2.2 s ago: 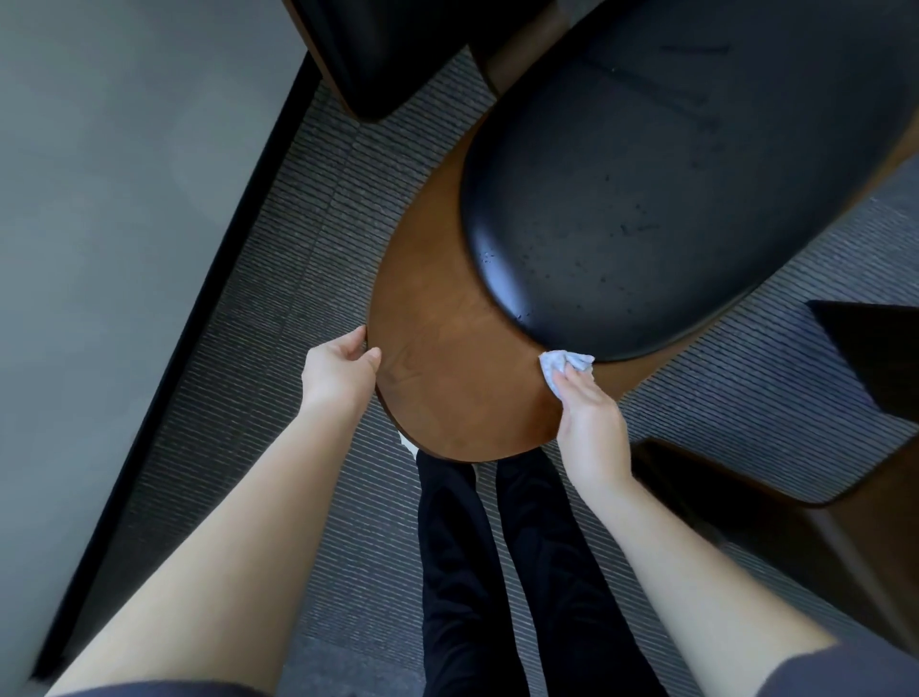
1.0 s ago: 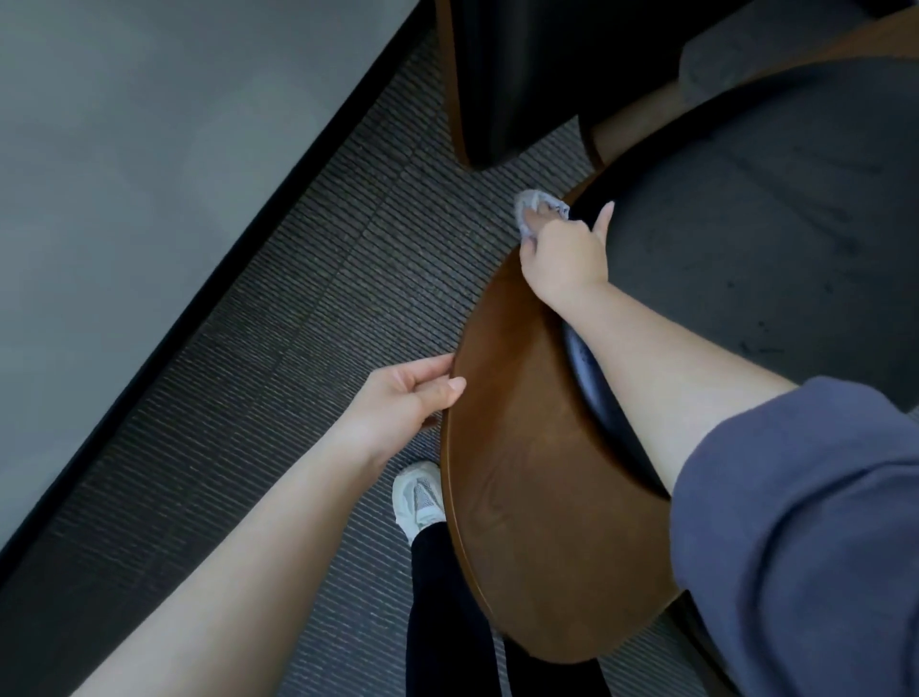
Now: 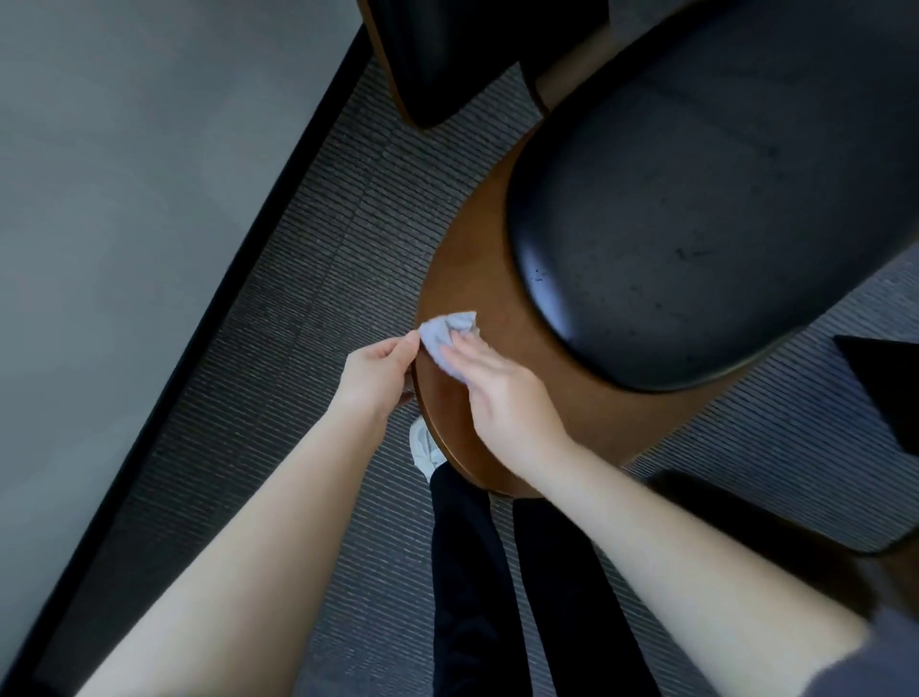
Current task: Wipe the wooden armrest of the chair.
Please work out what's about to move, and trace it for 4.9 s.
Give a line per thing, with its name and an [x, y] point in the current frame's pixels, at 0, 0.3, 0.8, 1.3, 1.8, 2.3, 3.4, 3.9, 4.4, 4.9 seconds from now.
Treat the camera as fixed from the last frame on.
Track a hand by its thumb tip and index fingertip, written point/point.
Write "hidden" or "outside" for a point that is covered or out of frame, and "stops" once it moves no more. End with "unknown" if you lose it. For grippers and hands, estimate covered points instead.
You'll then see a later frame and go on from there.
pale blue cleaning wipe: [447, 338] [465, 312] [463, 404] [525, 347] [493, 386] [574, 405] [492, 294] [529, 422] [549, 449] [561, 430]
left hand: [415, 336]/[435, 347] [414, 361]/[439, 366] [414, 360]/[435, 364] [416, 360]/[439, 367] [422, 376]/[448, 380] [425, 392]/[449, 383] [416, 332]/[426, 325] [414, 336]/[422, 321] [412, 337]/[425, 317] [414, 342]/[434, 320]
right hand: [477, 377]/[444, 344] [494, 347]/[464, 318] [503, 451]/[466, 415] [541, 395]/[512, 352] [517, 432]/[478, 382] [585, 459]/[550, 399] [509, 338]/[482, 293] [524, 429]/[502, 391] [538, 463]/[547, 406] [541, 436]/[576, 401]

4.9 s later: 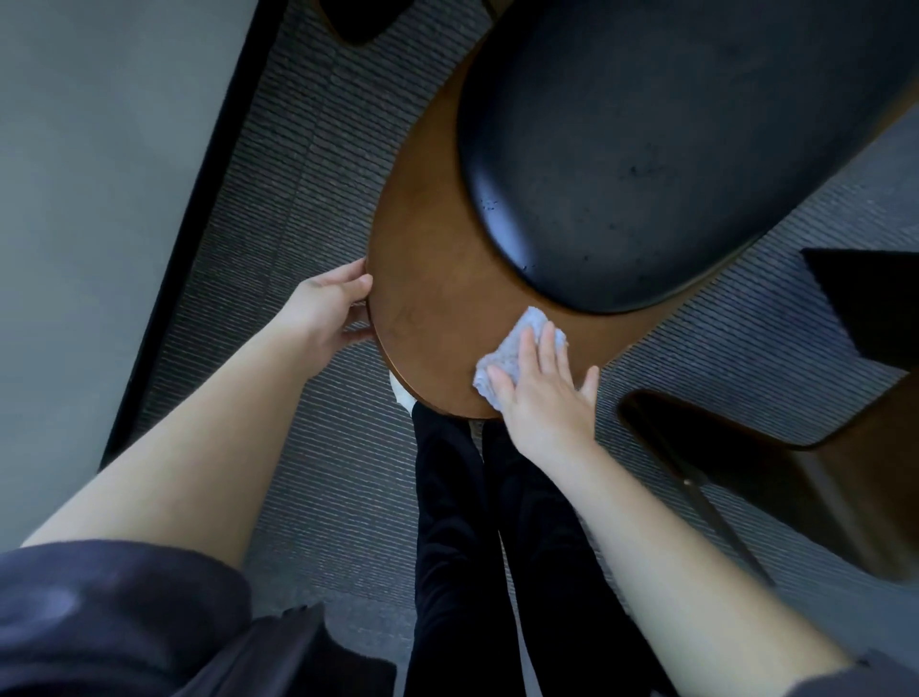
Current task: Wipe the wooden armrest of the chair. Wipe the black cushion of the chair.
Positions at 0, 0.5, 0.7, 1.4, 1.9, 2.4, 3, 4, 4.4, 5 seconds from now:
pale blue cleaning wipe: [517, 356] [432, 237] [406, 171] [444, 316] [493, 321] [495, 206] [502, 23] [461, 145] [456, 116] [462, 177]
left hand: [368, 281]/[386, 257] [367, 282]/[383, 259] [370, 281]/[382, 258] [378, 286]/[386, 288] [384, 313]/[393, 299] [415, 308]/[363, 252] [492, 296]/[423, 206] [493, 296]/[422, 207] [508, 293]/[422, 227] [538, 342]/[451, 283]
right hand: [497, 363]/[532, 328] [411, 244]/[449, 213] [385, 182]/[423, 144] [433, 328]/[456, 281] [478, 334]/[502, 293] [525, 221]/[477, 184] [541, 31]/[502, 35] [477, 150]/[468, 171] [473, 120]/[463, 137] [482, 195]/[486, 192]

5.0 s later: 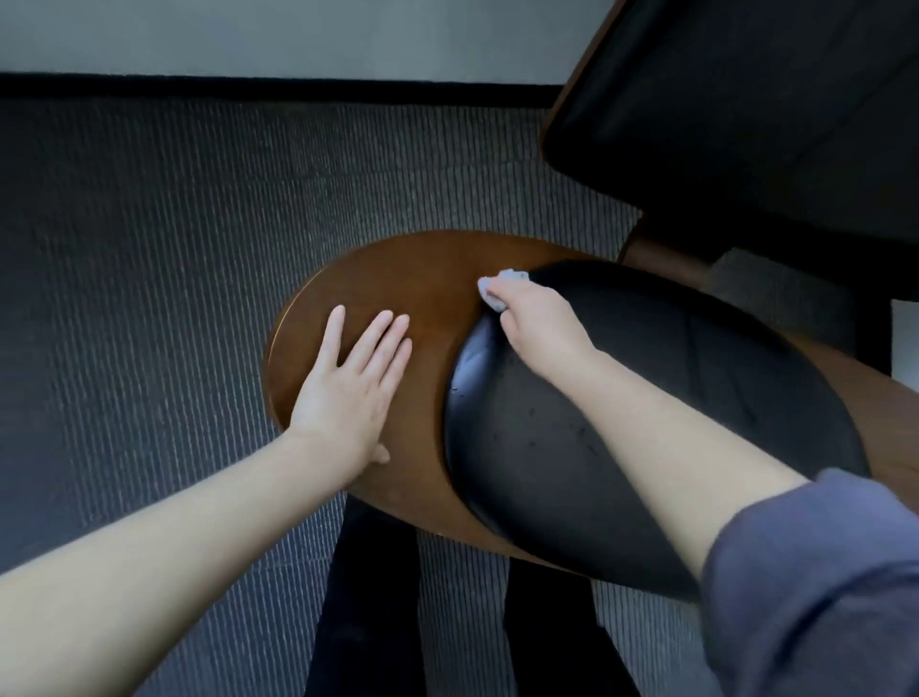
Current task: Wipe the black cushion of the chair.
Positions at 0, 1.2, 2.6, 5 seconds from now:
pale blue cleaning wipe: [500, 287] [476, 506] [516, 540] [540, 313]
left hand: [396, 440]/[404, 326] [405, 510]/[357, 445] [437, 551]/[392, 508] unknown
right hand: [495, 314]/[499, 315] [500, 518]/[480, 527] [541, 551]/[527, 554] [561, 341]/[529, 328]

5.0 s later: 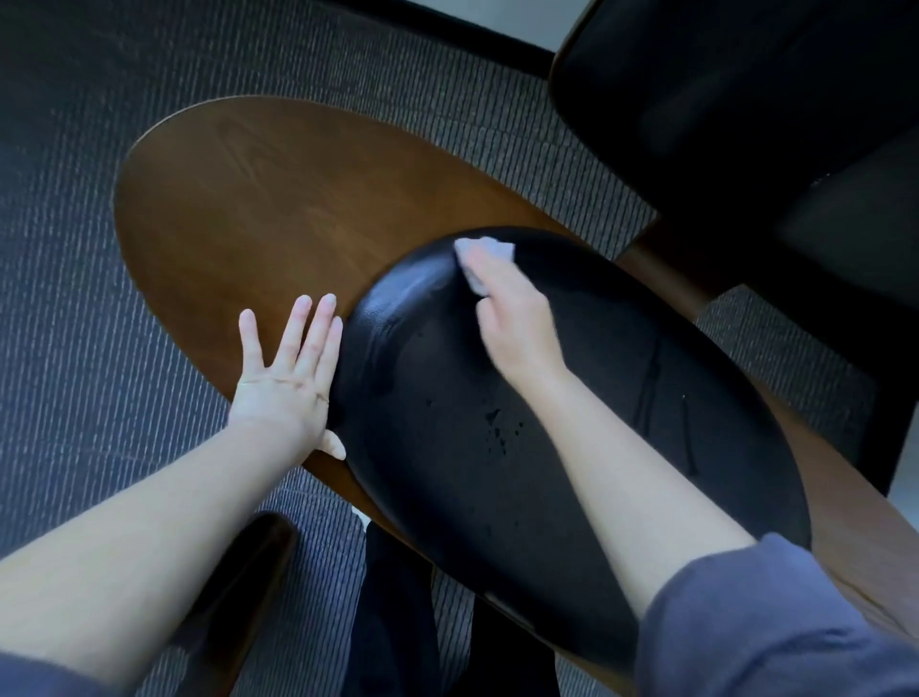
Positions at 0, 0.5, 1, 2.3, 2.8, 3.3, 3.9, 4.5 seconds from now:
pale blue cleaning wipe: [484, 259] [442, 291] [400, 324] [423, 540] [452, 526] [559, 291] [412, 307] [347, 344]

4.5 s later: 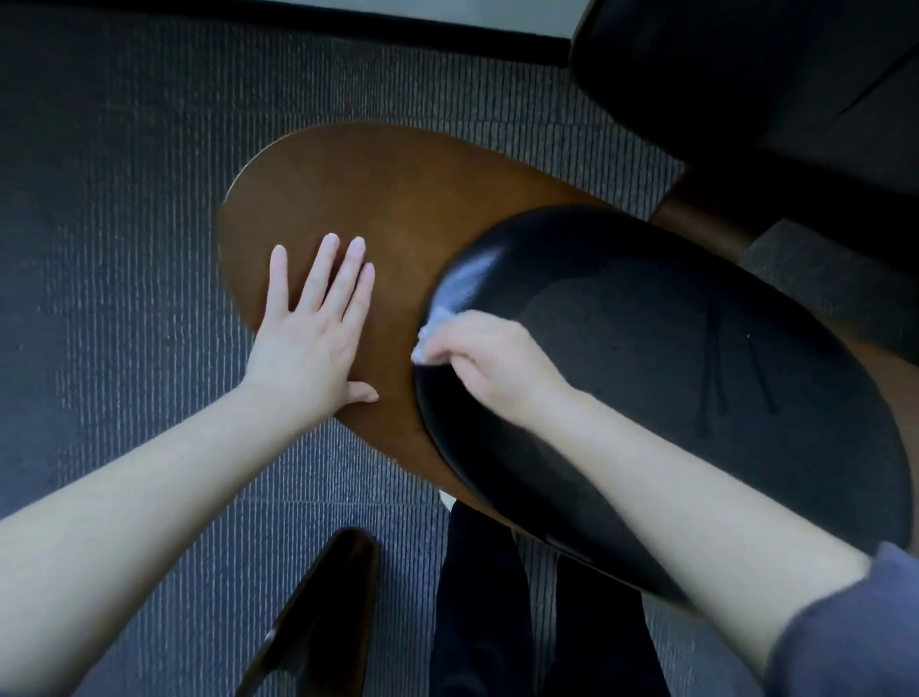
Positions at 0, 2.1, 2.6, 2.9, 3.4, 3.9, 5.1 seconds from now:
pale blue cleaning wipe: [434, 339] hidden [454, 444] [523, 378] [635, 270] [678, 243] [581, 241]

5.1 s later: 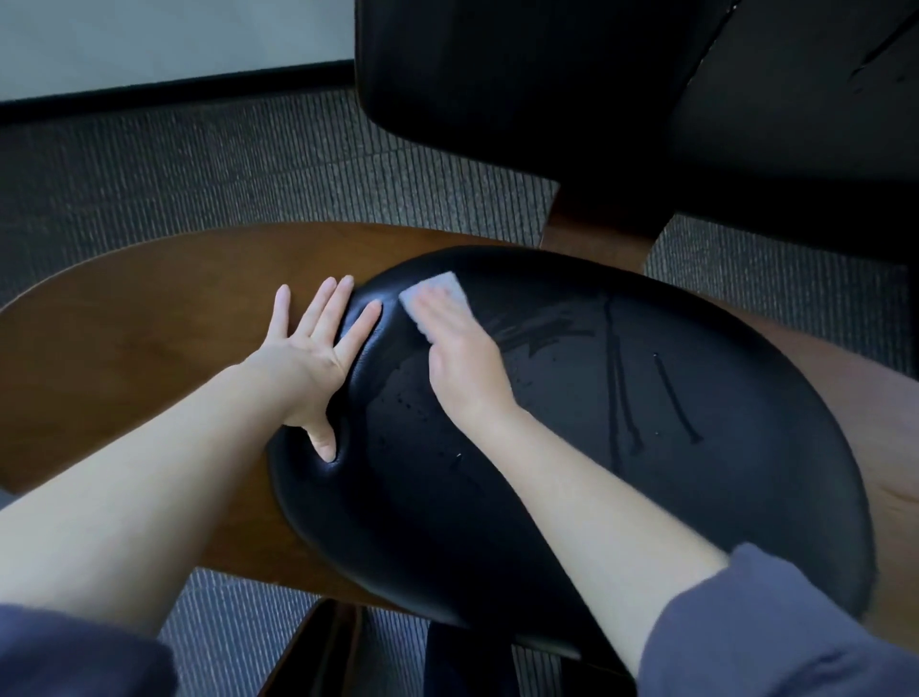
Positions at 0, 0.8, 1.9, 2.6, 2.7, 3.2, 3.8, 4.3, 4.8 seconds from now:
pale blue cleaning wipe: [434, 300] [467, 297] [376, 368] [407, 496] [446, 566] [538, 542] [528, 435] [437, 253] [331, 325]
left hand: [335, 462]/[363, 294] [306, 470]/[336, 321] [304, 487]/[289, 368] [332, 530]/[302, 408] [336, 529]/[301, 414] [475, 530]/[466, 479] [472, 481]/[465, 489] [296, 449]/[290, 325] [287, 457]/[271, 324]
right hand: [444, 335]/[409, 309] [451, 313]/[437, 283] [383, 400]/[344, 376] [444, 527]/[394, 515] [480, 587]/[437, 607] [551, 545]/[509, 498] [534, 428]/[518, 412] [447, 269]/[451, 260] [353, 355]/[323, 329]

